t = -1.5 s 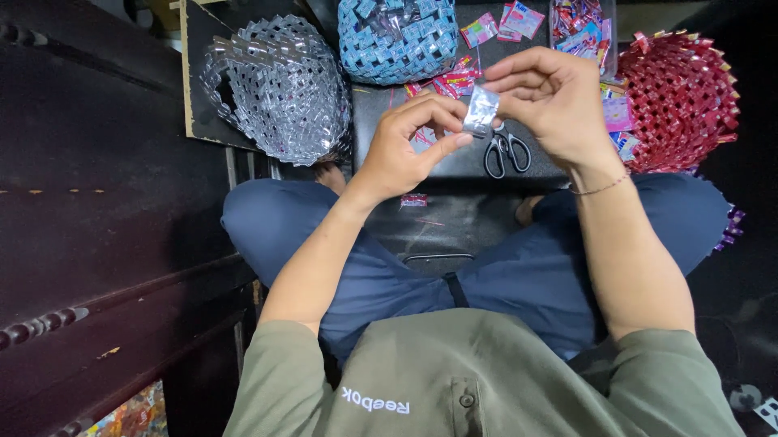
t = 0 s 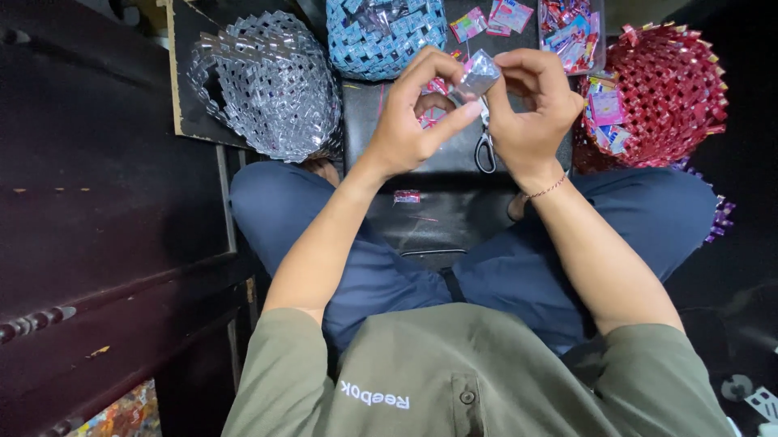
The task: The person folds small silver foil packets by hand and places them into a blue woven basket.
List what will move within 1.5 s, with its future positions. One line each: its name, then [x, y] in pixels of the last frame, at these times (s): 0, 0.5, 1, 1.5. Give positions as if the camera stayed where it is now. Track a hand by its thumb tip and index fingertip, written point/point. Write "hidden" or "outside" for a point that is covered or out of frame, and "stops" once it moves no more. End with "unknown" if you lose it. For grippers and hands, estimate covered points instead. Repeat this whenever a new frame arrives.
left hand: [472, 110]/[467, 84] [454, 92]/[450, 91] [448, 106]/[451, 69] [457, 91]/[461, 72]
right hand: [488, 74]/[506, 61] [497, 71]/[505, 60] [484, 84]/[490, 63] [485, 82]/[504, 59]

